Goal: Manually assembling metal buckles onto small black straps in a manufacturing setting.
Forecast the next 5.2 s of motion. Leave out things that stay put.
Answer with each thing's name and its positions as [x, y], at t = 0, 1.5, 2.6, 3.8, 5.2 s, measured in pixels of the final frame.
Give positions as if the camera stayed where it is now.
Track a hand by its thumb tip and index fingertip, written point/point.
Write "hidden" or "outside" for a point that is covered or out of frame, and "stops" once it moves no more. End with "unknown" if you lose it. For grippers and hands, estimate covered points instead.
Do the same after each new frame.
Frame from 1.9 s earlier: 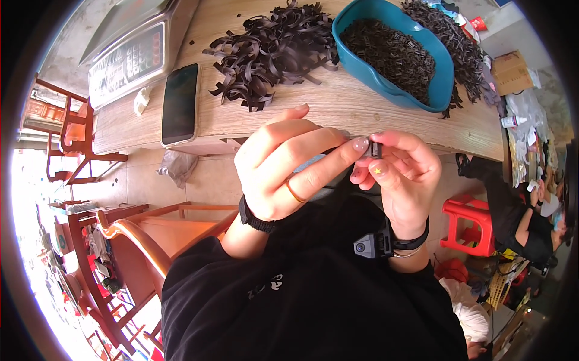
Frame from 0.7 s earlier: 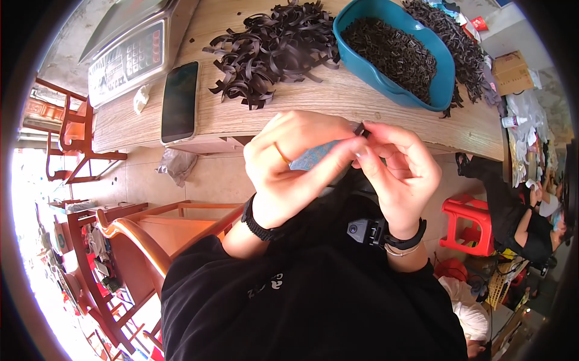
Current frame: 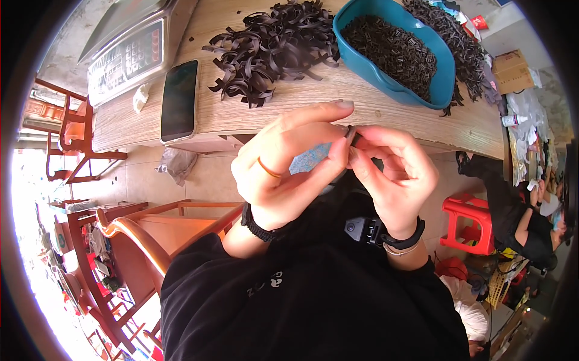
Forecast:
short black strap: [351, 134] [359, 157] [381, 153] [370, 132] [426, 178]
small dark metal buckle: [356, 139] [362, 158] hidden hidden [413, 177]
left hand: [345, 136]/[334, 124] [336, 182]/[350, 158] [379, 165]/[390, 152] [380, 165]/[393, 151] [405, 186]/[428, 171]
right hand: [350, 156]/[360, 128] [371, 161]/[355, 149] [399, 149]/[392, 147] [381, 126]/[376, 109] [418, 356]/[407, 358]

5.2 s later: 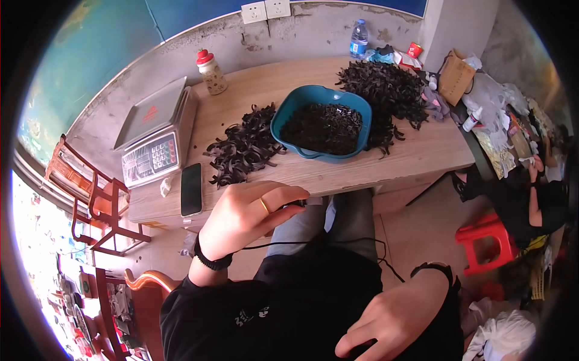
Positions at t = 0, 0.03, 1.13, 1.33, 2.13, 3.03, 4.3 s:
short black strap: [312, 200] [313, 202] [303, 201] [300, 205] [310, 204] hidden hidden
small dark metal buckle: [301, 202] [302, 203] [307, 200] [306, 204] [315, 202] hidden hidden
left hand: [302, 210]/[306, 195] [300, 211]/[303, 196] [301, 205]/[298, 187] [300, 208]/[295, 189] [306, 212]/[307, 206] [270, 164]/[270, 154] [286, 202]/[286, 188]
right hand: [374, 355]/[356, 354] outside [315, 197]/[303, 201] [310, 203]/[300, 204] [316, 203]/[314, 199] [389, 120]/[393, 114] [315, 180]/[312, 173]

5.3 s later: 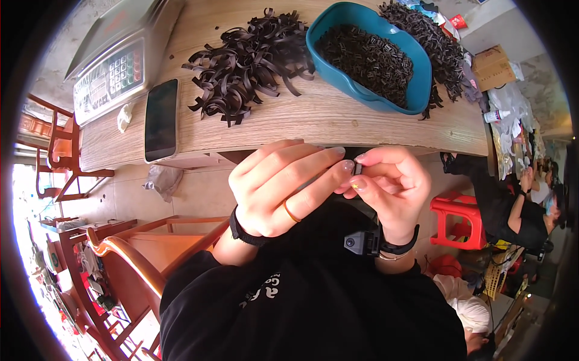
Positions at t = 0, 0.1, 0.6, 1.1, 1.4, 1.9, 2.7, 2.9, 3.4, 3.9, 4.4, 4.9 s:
short black strap: [353, 168] [357, 164] [353, 155] [339, 158] [353, 165] [342, 173] [345, 166] [337, 173] [327, 149] [340, 158] [338, 151] [328, 157]
small dark metal buckle: [358, 168] [361, 165] [357, 158] [344, 162] [350, 166] [347, 174] [349, 167] [346, 173] [318, 150] [333, 158] hidden hidden
left hand: [334, 177]/[340, 163] [332, 177]/[345, 157] [338, 174]/[339, 156] [333, 162]/[324, 155] [327, 170]/[331, 162] [326, 189]/[336, 174] [323, 180]/[334, 170] [331, 181]/[337, 169] [309, 156]/[307, 134] [322, 165]/[323, 145] [327, 168]/[330, 145] [329, 167]/[329, 141]
right hand: [351, 183]/[360, 158] [353, 178]/[361, 156] [348, 173]/[359, 147] [336, 176]/[350, 150] [340, 181]/[356, 154] [341, 191]/[354, 163] [349, 174]/[343, 162] [349, 174]/[345, 168] [357, 161]/[361, 147] [356, 157]/[348, 157] [343, 160]/[325, 150] [340, 158]/[336, 154]

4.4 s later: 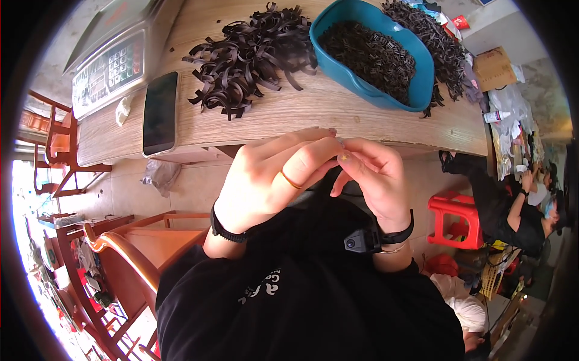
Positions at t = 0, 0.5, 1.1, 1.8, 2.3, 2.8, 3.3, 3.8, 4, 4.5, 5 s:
short black strap: [341, 146] [331, 152] hidden hidden hidden hidden hidden hidden hidden hidden hidden
short black strap: hidden hidden hidden [275, 85] [348, 134] [344, 141] [350, 134] [334, 132] [326, 137] [349, 152] [341, 132]
small dark metal buckle: hidden hidden hidden [377, 59] [358, 130] [350, 140] [345, 137] [339, 137] [335, 144] [354, 154] [349, 154]
left hand: [329, 163]/[333, 139] [331, 163]/[332, 135] [267, 91]/[270, 80] [274, 83]/[275, 73] [325, 151]/[337, 129] [321, 151]/[331, 138] [324, 149]/[334, 130] [325, 142]/[324, 131] [325, 144]/[315, 134] [328, 166]/[335, 148] [325, 177]/[332, 156]
right hand: [346, 156]/[327, 145] [343, 154]/[338, 150] [441, 81]/[443, 75] [381, 66]/[380, 65] [364, 130]/[350, 116] [347, 154]/[351, 133] [344, 151]/[349, 126] [335, 154]/[346, 131] [333, 158]/[345, 135] [344, 170]/[360, 140] [352, 163]/[350, 140]

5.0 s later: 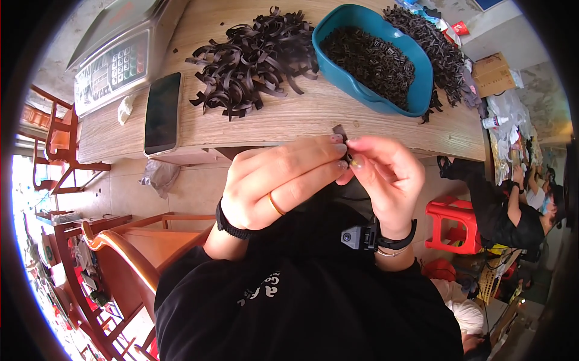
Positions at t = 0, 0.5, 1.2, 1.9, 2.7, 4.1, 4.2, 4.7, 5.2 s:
short black strap: [341, 135] [345, 160] [342, 156] [331, 149] [339, 141] hidden hidden hidden hidden
small dark metal buckle: [348, 157] [347, 161] [330, 154] [326, 149] hidden hidden hidden hidden hidden
short black strap: hidden hidden hidden hidden hidden [277, 93] [278, 94] [348, 157] [360, 175]
small dark metal buckle: hidden hidden hidden hidden hidden [358, 71] [350, 76] [358, 152] [370, 178]
left hand: [324, 179]/[332, 158] [333, 172]/[333, 150] [323, 163]/[323, 137] [319, 155]/[319, 127] [321, 141]/[319, 120] [273, 100]/[277, 92] [273, 100]/[277, 93] [321, 164]/[337, 148] [326, 185]/[341, 168]
right hand: [351, 166]/[349, 144] [350, 162]/[348, 153] [360, 154]/[349, 142] [342, 154]/[333, 147] [345, 146]/[349, 142] [363, 80]/[366, 68] [355, 85]/[360, 71] [357, 160]/[356, 147] [380, 184]/[366, 164]

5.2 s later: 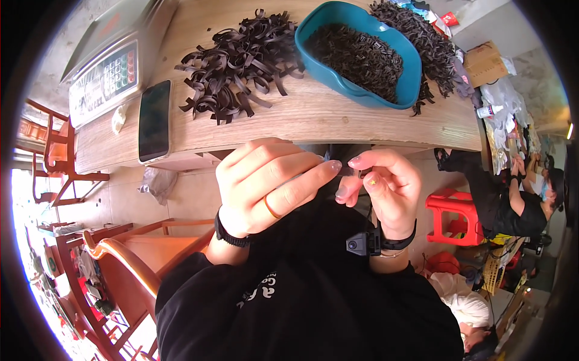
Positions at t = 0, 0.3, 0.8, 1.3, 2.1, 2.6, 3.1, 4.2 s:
short black strap: [346, 170] [348, 178] [354, 188] [347, 186] [344, 169] [351, 161] [334, 150] [338, 168]
small dark metal buckle: [357, 172] [372, 176] [358, 186] [356, 186] [353, 166] [347, 160] [340, 153] [344, 172]
left hand: [314, 182]/[326, 164] [317, 186]/[327, 173] [326, 201]/[336, 182] [322, 194]/[326, 180] [320, 178]/[327, 165] [322, 168]/[331, 158] [326, 166]/[320, 151] [324, 185]/[324, 170]
right hand: [367, 177]/[352, 158] [369, 188]/[372, 169] [339, 205]/[356, 178] [339, 205]/[358, 179] [337, 183]/[355, 160] [342, 180]/[352, 152] [330, 171]/[346, 146] [332, 185]/[350, 159]

